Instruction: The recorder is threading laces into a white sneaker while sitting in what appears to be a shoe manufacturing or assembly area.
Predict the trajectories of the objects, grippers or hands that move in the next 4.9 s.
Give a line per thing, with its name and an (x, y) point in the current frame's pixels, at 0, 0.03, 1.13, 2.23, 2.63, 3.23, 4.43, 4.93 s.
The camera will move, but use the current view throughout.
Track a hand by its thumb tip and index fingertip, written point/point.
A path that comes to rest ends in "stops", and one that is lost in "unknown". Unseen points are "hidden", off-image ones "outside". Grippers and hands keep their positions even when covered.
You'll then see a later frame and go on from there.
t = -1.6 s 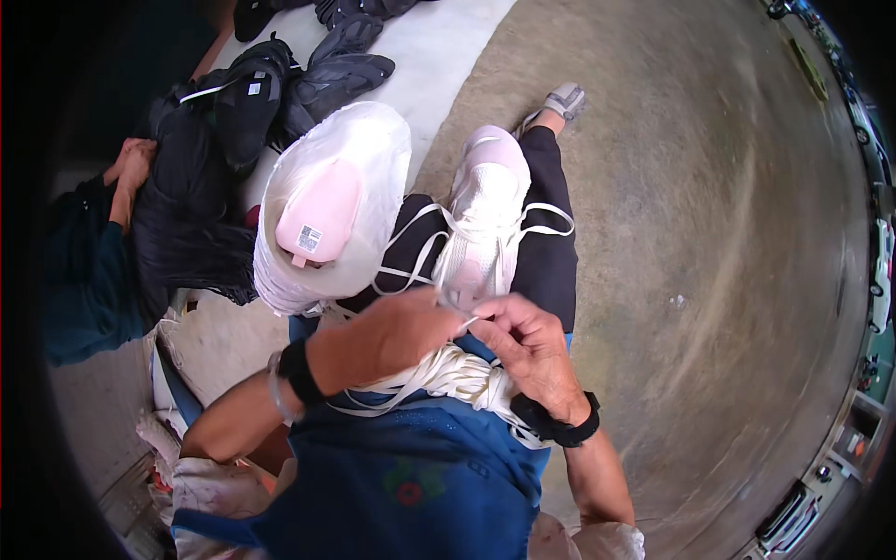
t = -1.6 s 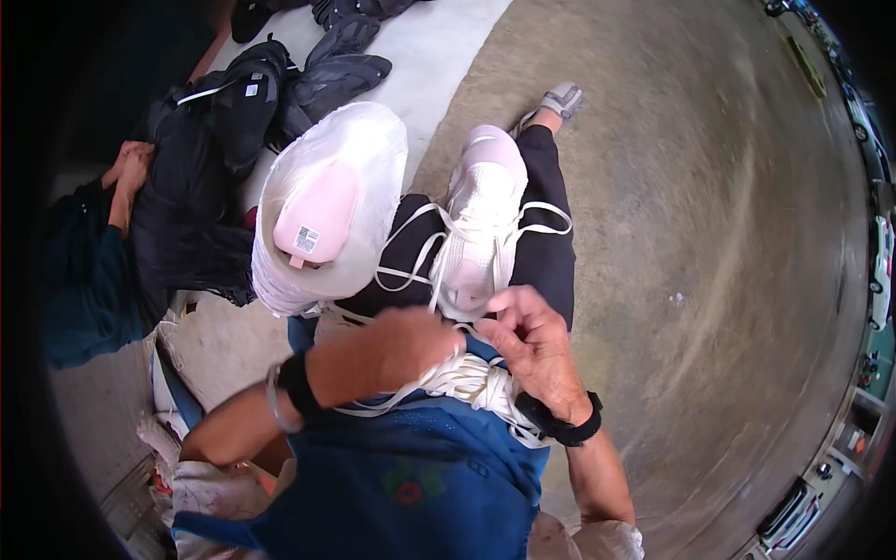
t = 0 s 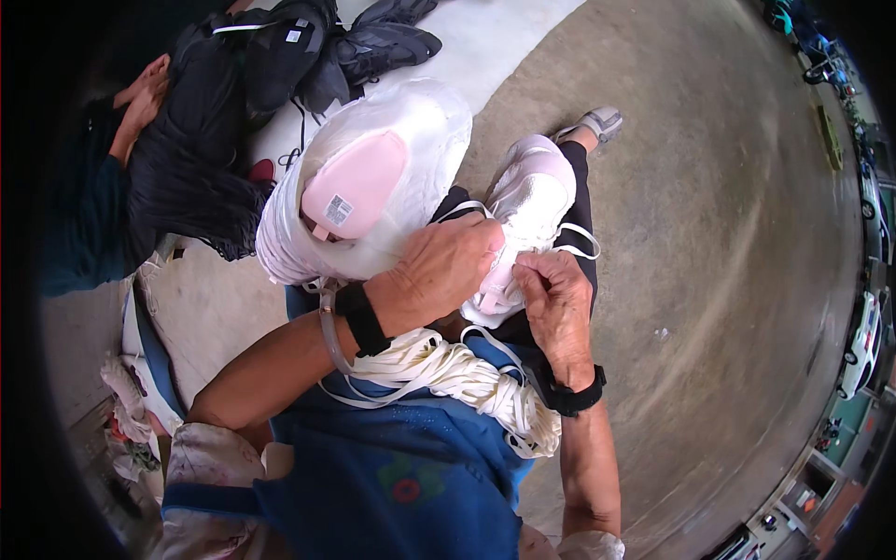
white shoelace: (521, 245) (522, 246) (511, 239) (495, 240) (504, 246) (508, 241) stops
left hand: (487, 250)/(488, 243) (487, 250)/(489, 243) (478, 257)/(479, 253) (454, 271)/(459, 262) (488, 263)/(490, 247) (470, 260)/(472, 253) (492, 245)/(493, 240) (483, 252)/(485, 245)
right hand: (525, 276)/(522, 262) (525, 276)/(522, 263) (526, 271)/(525, 254) (286, 410)/(280, 398) (502, 308)/(505, 289) (540, 274)/(543, 261) (552, 275)/(555, 265) (524, 266)/(525, 259)

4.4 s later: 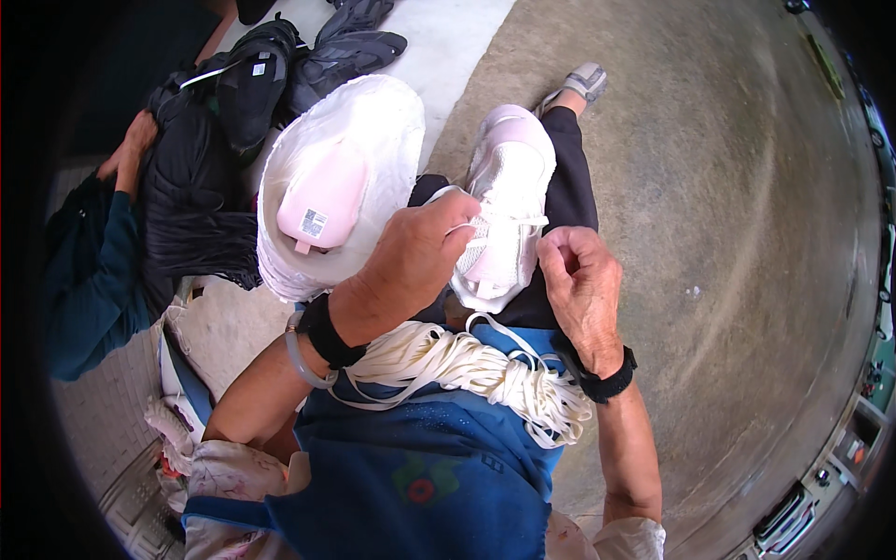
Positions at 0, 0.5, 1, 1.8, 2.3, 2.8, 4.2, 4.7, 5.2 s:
white shoelace: (496, 221) (494, 219) (494, 218) (502, 220) (500, 221) (502, 229) (521, 243) (495, 226) (492, 221)
left hand: (472, 228)/(473, 223) (468, 237)/(468, 230) (467, 238)/(470, 232) (485, 236)/(490, 231) (481, 236)/(480, 230) (487, 247)/(483, 235) (462, 261)/(449, 246) (455, 254)/(442, 235) (468, 244)/(451, 240)
right hand: (547, 249)/(548, 238) (515, 244)/(515, 236) (509, 246)/(514, 239) (513, 246)/(512, 235) (513, 251)/(515, 242) (530, 243)/(535, 248) (646, 287)/(646, 287) (530, 259)/(533, 240) (490, 243)/(492, 232)

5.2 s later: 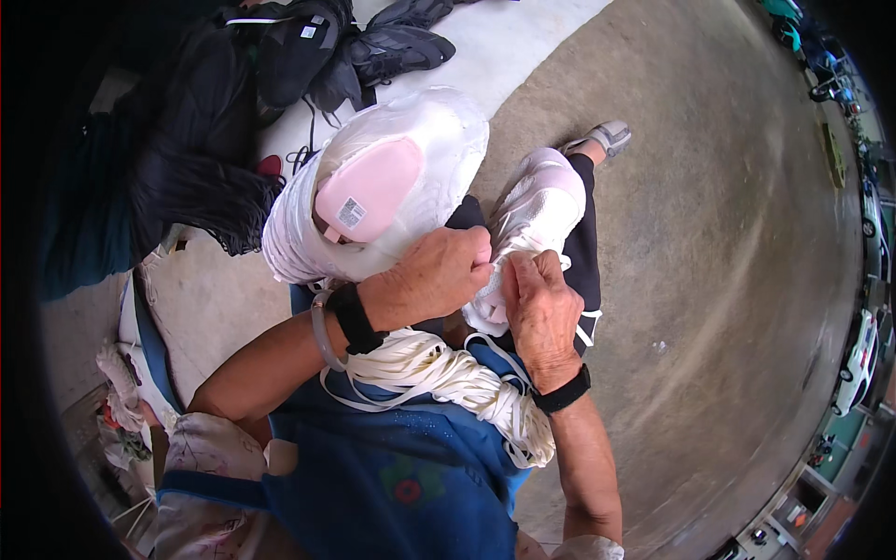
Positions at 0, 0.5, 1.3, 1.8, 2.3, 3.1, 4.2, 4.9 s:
white shoelace: (515, 252) (511, 248) (519, 264) (522, 263) (524, 263) (529, 273) (524, 281) (508, 271)
left hand: (488, 268)/(473, 260) (486, 267)/(474, 260) (492, 262)/(503, 247) (496, 267)/(506, 257) (493, 263)/(513, 258) (510, 273)/(493, 271) (486, 271)/(473, 261) (437, 266)/(423, 264)
right hand: (509, 272)/(513, 262) (516, 275)/(520, 276) (517, 295)/(527, 292) (513, 300)/(519, 287) (528, 290)/(529, 275) (552, 289)/(562, 275) (577, 323)/(586, 307) (539, 292)/(556, 277)

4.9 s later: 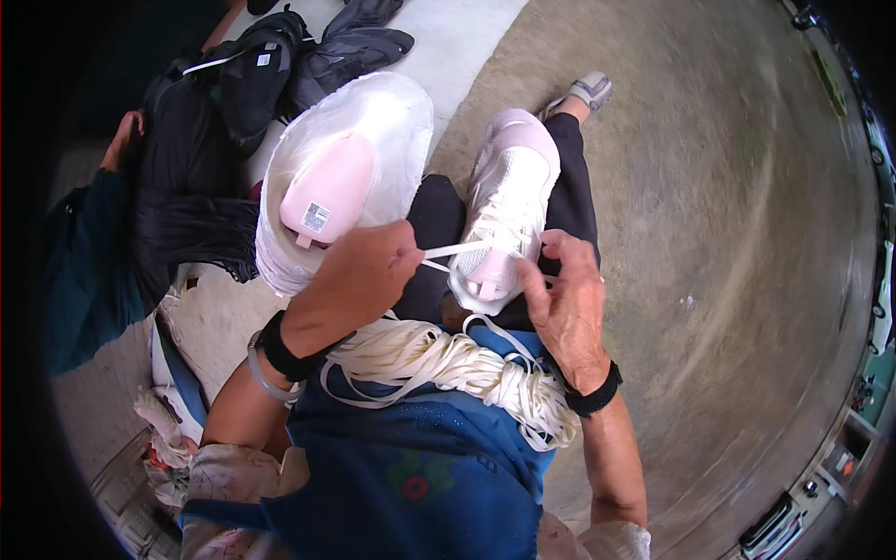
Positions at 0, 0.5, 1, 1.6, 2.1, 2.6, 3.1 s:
white shoelace: (490, 245) (485, 245) (485, 242) (493, 240) (490, 240) (500, 222) (496, 239)
left hand: (415, 253)/(402, 253) (419, 255)/(405, 260) (384, 248)/(368, 253) (437, 282)/(427, 274) (475, 284)/(472, 283) (476, 247)/(467, 262) (405, 255)/(405, 282)
right hand: (529, 262)/(546, 243) (521, 236)/(523, 234) (530, 235)/(539, 240) (527, 270)/(543, 259) (519, 273)/(534, 267) (530, 269)/(538, 253) (546, 270)/(546, 265)

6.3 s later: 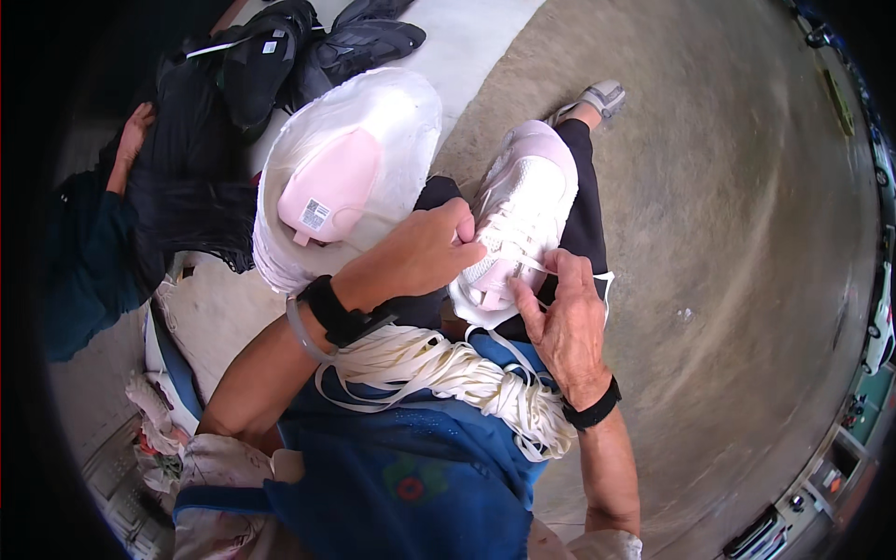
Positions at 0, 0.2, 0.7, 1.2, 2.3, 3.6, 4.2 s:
white shoelace: (510, 249) (508, 238) (510, 245) (505, 242) (505, 243) (492, 237) (494, 249)
left hand: (479, 244)/(460, 237) (483, 231)/(469, 219) (485, 233)/(462, 225) (450, 233)/(437, 232) (437, 241)/(431, 243) (452, 238)/(442, 246) (453, 240)/(445, 252)
right hand: (521, 283)/(551, 258) (521, 277)/(545, 254) (554, 290)/(552, 281) (574, 288)/(573, 275) (557, 291)/(552, 279) (490, 277)/(490, 261) (489, 299)/(490, 275)

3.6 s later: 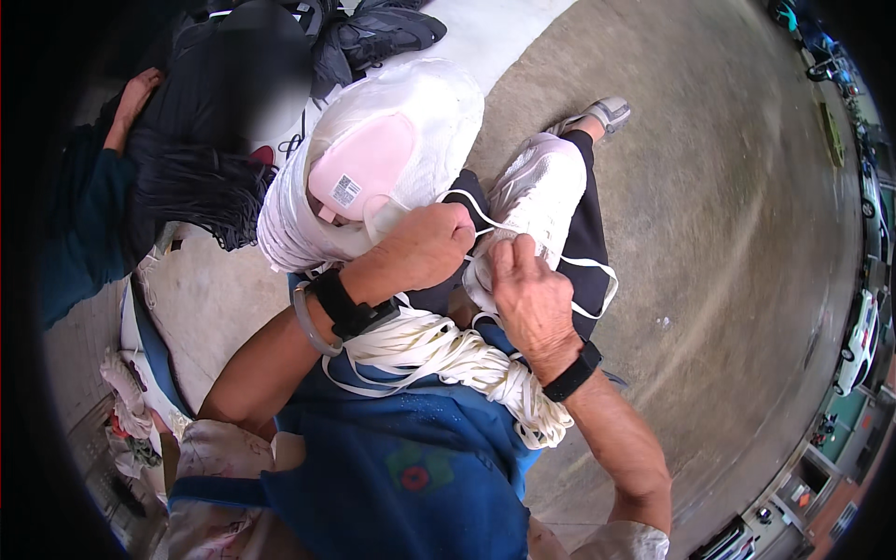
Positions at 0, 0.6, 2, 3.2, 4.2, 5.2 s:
white shoelace: (507, 231) (509, 242) (525, 241) (540, 241) (552, 247) (555, 250)
left hand: (469, 229)/(456, 236) (472, 230)/(461, 241) (483, 283)/(496, 261) (518, 244)/(514, 230) (534, 256)/(533, 248) (528, 261)/(520, 249)
right hand: (502, 268)/(504, 253) (501, 289)/(505, 266) (559, 264)/(561, 255) (553, 275)/(573, 263) (545, 276)/(559, 254) (545, 276)/(556, 265)

